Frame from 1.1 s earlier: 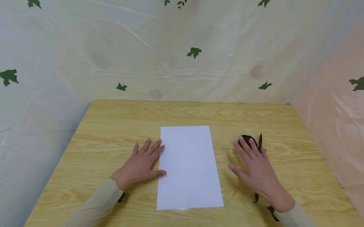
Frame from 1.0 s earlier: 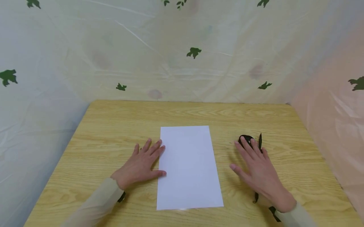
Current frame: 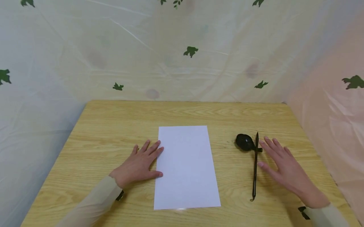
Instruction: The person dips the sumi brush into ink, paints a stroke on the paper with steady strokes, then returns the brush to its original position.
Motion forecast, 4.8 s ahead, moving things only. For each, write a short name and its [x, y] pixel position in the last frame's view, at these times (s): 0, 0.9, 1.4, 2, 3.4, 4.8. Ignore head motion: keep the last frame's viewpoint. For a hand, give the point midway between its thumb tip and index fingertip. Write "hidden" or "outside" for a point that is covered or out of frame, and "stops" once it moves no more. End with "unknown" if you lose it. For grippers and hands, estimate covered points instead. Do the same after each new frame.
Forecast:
dark sumi calligraphy brush: [255, 166] [255, 166] [255, 166] [255, 166] hidden [290, 138]
right hand: [259, 152] [255, 161] [254, 164] [254, 166] unknown

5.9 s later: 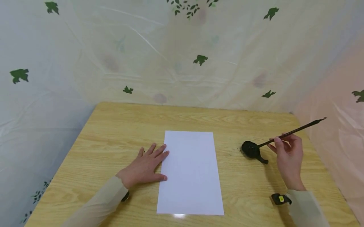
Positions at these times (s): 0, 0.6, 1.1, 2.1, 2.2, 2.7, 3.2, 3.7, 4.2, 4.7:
dark sumi calligraphy brush: [286, 135] [284, 138] [290, 142] [285, 147] [285, 147] [287, 144] [286, 145] [292, 144] stops
right hand: [279, 137] [278, 139] [283, 142] [280, 147] [280, 146] [281, 145] [282, 146] [284, 145] stops

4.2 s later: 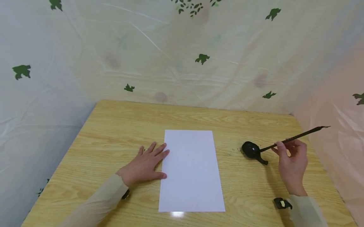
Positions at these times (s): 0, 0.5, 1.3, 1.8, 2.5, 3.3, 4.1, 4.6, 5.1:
dark sumi calligraphy brush: [289, 140] [290, 140] [295, 139] [287, 135] [254, 133] [225, 133] [208, 135] [199, 136] [192, 137]
right hand: [282, 140] [283, 139] [286, 140] [275, 137] [245, 136] [217, 137] [201, 139] [192, 141] [185, 142]

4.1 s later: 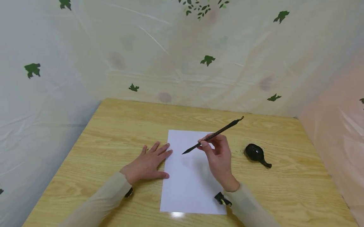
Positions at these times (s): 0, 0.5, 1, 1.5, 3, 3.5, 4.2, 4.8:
dark sumi calligraphy brush: [212, 136] [203, 138] [196, 138] [190, 139] [181, 141] stops
right hand: [205, 140] [196, 142] [190, 143] [185, 144] [177, 146] stops

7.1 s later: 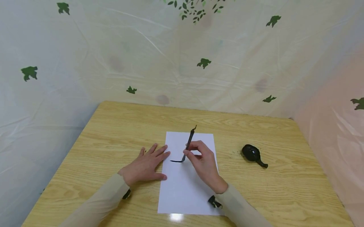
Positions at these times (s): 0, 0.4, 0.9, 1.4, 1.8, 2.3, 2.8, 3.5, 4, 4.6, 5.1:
dark sumi calligraphy brush: [188, 144] [190, 144] [191, 144] [193, 144] [194, 144] [196, 145] [198, 145] [200, 145] [201, 145] [204, 145] [206, 145]
right hand: [185, 150] [186, 150] [188, 150] [189, 151] [190, 150] [192, 151] [194, 151] [196, 150] [197, 151] [200, 151] [202, 151]

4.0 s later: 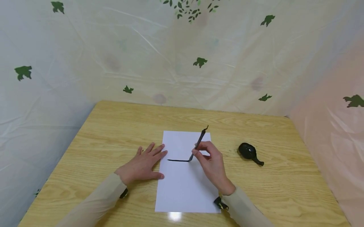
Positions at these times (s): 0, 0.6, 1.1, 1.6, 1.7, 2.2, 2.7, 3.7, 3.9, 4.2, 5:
dark sumi calligraphy brush: [198, 144] [201, 144] [202, 144] [204, 144] [204, 144] [206, 144] [208, 144] [212, 145] [214, 145] [215, 145] [217, 145]
right hand: [194, 149] [197, 149] [198, 149] [200, 149] [200, 150] [202, 149] [204, 149] [208, 149] [208, 149] [209, 150] [212, 150]

